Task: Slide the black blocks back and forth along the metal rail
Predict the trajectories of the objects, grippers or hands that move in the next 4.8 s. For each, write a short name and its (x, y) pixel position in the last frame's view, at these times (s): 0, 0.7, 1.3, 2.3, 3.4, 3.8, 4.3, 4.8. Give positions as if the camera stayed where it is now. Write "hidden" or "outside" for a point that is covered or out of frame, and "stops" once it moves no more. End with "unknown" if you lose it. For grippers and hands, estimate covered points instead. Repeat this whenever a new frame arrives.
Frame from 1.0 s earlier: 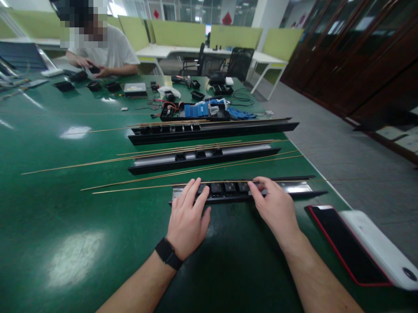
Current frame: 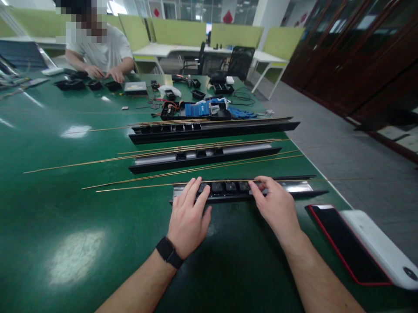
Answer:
thin brass rod: (212, 181) (213, 180) (216, 180) (219, 181) (221, 180) stops

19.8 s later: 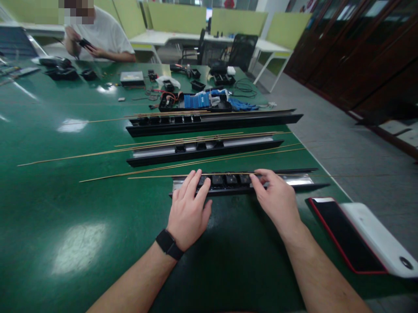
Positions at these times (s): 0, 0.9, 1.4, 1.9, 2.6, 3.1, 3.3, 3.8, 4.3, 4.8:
thin brass rod: (244, 173) (246, 173) (246, 173) (247, 173) (249, 173) (250, 174) (251, 174) stops

